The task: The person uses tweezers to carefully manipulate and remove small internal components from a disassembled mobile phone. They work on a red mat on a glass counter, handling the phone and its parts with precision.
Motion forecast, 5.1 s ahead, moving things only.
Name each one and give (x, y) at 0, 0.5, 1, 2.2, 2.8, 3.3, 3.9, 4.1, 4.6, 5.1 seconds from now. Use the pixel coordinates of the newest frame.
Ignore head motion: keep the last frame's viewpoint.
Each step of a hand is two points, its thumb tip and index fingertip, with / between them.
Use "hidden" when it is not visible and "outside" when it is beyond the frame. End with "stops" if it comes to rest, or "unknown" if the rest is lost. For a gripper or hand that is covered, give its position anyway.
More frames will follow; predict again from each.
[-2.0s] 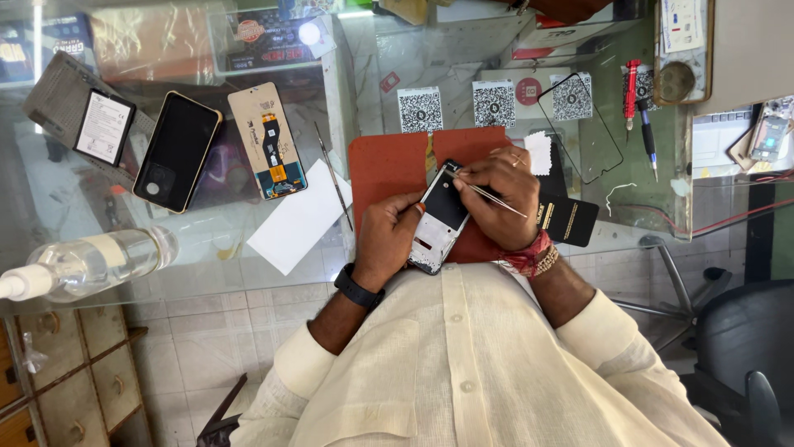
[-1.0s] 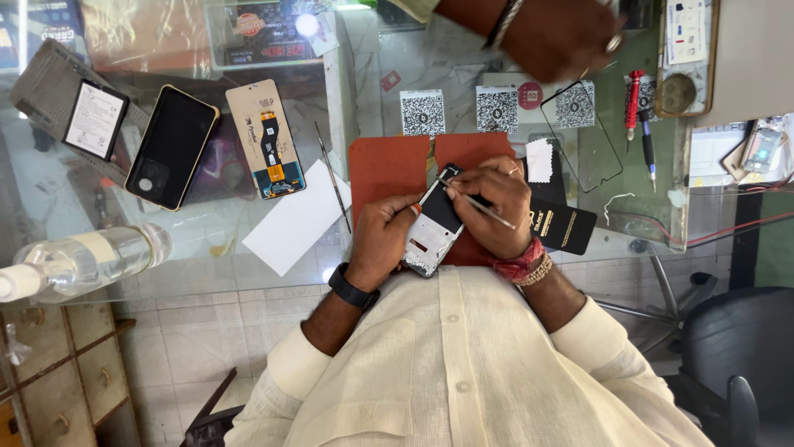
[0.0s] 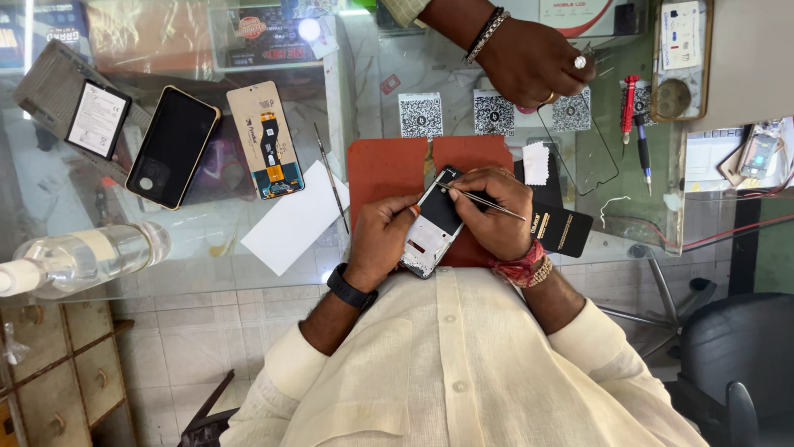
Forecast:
metal tweezers: (485, 202) (484, 203) (480, 192) (466, 216) (485, 195) (478, 204) (500, 198) (521, 195) (508, 204) (503, 225)
left hand: (414, 208)/(426, 198) (415, 208)/(427, 198) (418, 209)/(428, 199) (417, 209)/(427, 201) (421, 211)/(430, 199) (422, 213)/(429, 198) (421, 211)/(427, 198) (418, 210)/(418, 207) (451, 216)/(439, 165) (454, 245)/(443, 177)
right hand: (452, 194)/(457, 188) (449, 194)/(456, 189) (445, 190)/(449, 187) (443, 195)/(448, 202) (456, 179)/(461, 177) (454, 178)/(461, 181) (471, 180)/(479, 181) (486, 175)/(491, 177) (478, 189)/(484, 184) (480, 205)/(485, 200)

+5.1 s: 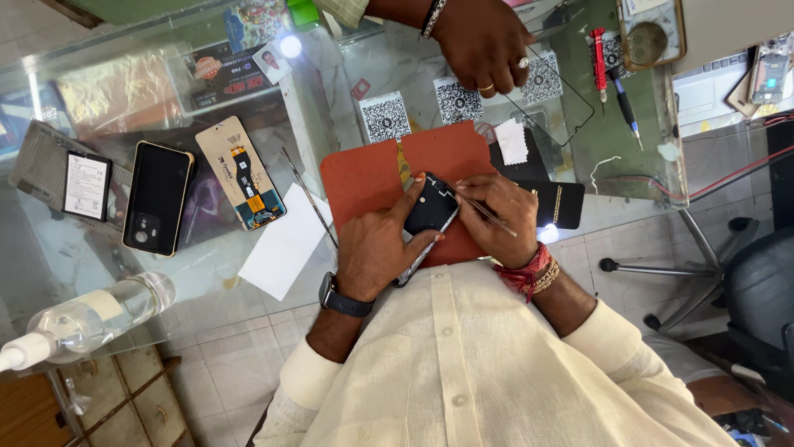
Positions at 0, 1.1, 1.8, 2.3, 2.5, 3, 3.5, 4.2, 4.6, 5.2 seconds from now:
metal tweezers: (485, 212) (480, 216) (478, 220) (475, 214) (467, 209) (465, 208) (468, 207) (471, 209) (483, 217) (505, 204)
right hand: (459, 197)/(462, 191) (454, 197)/(458, 194) (453, 197)/(455, 194) (450, 194)/(451, 192) (445, 193)/(447, 188) (442, 189)/(445, 186) (445, 186)/(452, 186) (451, 187)/(456, 190) (453, 193)/(460, 192) (478, 181)/(474, 162)

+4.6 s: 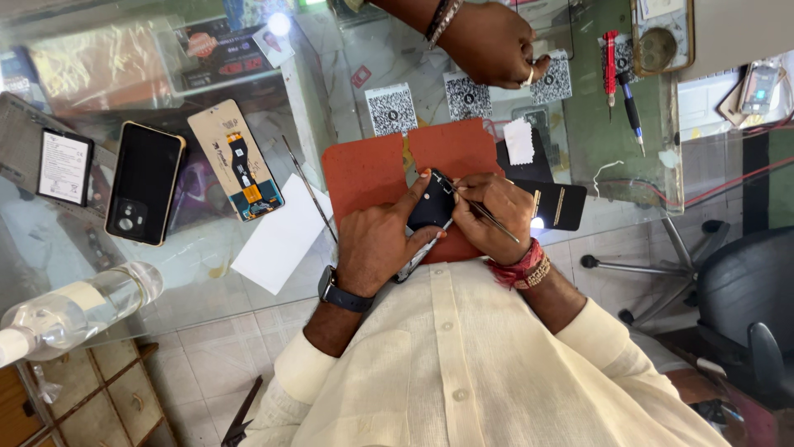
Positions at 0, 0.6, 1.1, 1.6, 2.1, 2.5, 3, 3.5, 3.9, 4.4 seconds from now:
disassembled black and silver phone chassis: (424, 225) (428, 226) (433, 229) (441, 235) (438, 241) (436, 245) (429, 215) stops
metal tweezers: (489, 217) (512, 205) (521, 230) (525, 226) (507, 243) (490, 251) (481, 201) (468, 202) (442, 193) (435, 201)
left hand: (446, 239)/(424, 173) (447, 242)/(422, 168) (432, 233)/(424, 198) (436, 227)/(435, 216) (440, 231)/(427, 215) (432, 229)/(433, 222) (394, 181)/(390, 165) (404, 199)/(390, 169) (405, 207)/(395, 171) (403, 208)/(395, 175)
right hand: (459, 191)/(467, 192) (486, 181)/(482, 162) (469, 214)/(493, 214) (463, 220)/(492, 223) (450, 235)/(482, 247) (453, 241)/(484, 255) (447, 208)/(466, 196) (440, 196)/(424, 165) (419, 195)/(421, 184) (408, 200)/(412, 191)

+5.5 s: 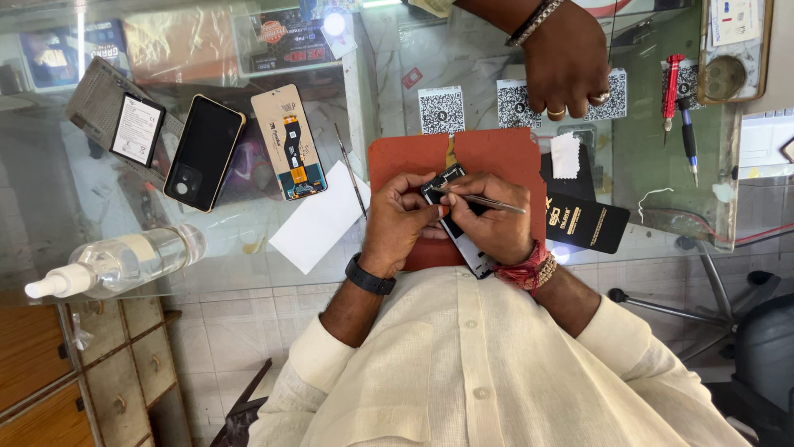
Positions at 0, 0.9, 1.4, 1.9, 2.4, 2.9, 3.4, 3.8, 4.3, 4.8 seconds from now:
metal tweezers: (481, 200) (484, 179) (481, 184) (488, 182) (485, 186) (486, 183) (485, 186) (492, 183) stops
right hand: (451, 197)/(454, 189) (451, 180)/(456, 180) (450, 188)/(452, 182) (455, 182)/(459, 178) (453, 185)/(457, 182) (455, 182)/(460, 180) (453, 185)/(458, 182) (458, 180)/(463, 178) stops

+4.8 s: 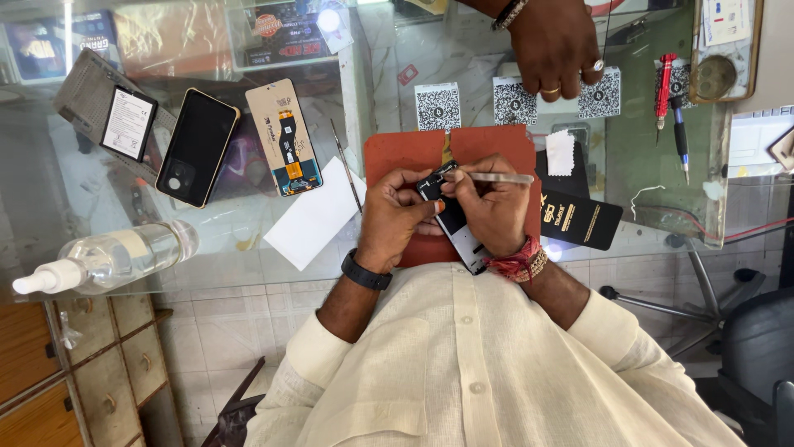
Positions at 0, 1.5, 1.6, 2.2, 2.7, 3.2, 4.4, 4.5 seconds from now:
metal tweezers: (491, 178) (485, 183) (489, 184) (484, 186) (485, 183) (503, 179) (531, 212) (527, 207)
left hand: (437, 203)/(432, 175) (437, 202)/(432, 174) (437, 202)/(431, 176) (437, 203)/(432, 175) (437, 202)/(431, 175) (435, 200)/(430, 171) (424, 201)/(421, 185) (422, 206)/(420, 191)
right hand: (457, 174)/(462, 173) (453, 178)/(460, 177) (455, 177)/(461, 175) (451, 179)/(458, 180) (452, 179)/(458, 179) (469, 172)/(476, 171) (505, 206)/(504, 192) (499, 205)/(500, 192)

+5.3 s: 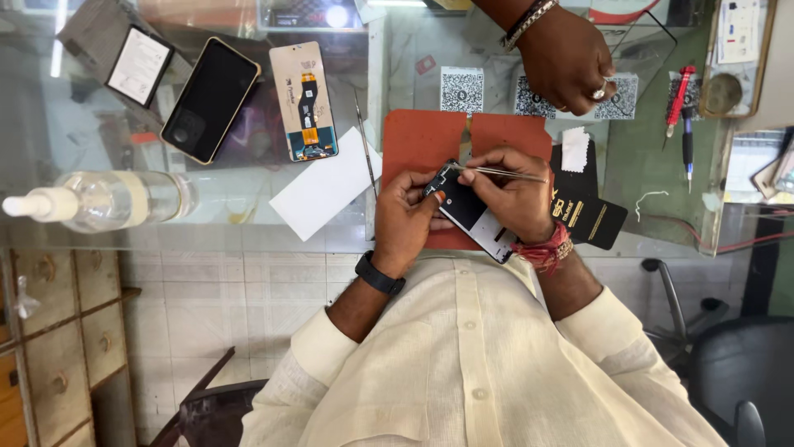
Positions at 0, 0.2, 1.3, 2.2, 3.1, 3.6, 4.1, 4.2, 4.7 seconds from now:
metal tweezers: (500, 173) (495, 186) (495, 186) stops
right hand: (467, 171)/(469, 163) (464, 183)/(466, 177) (459, 185)/(466, 179) stops

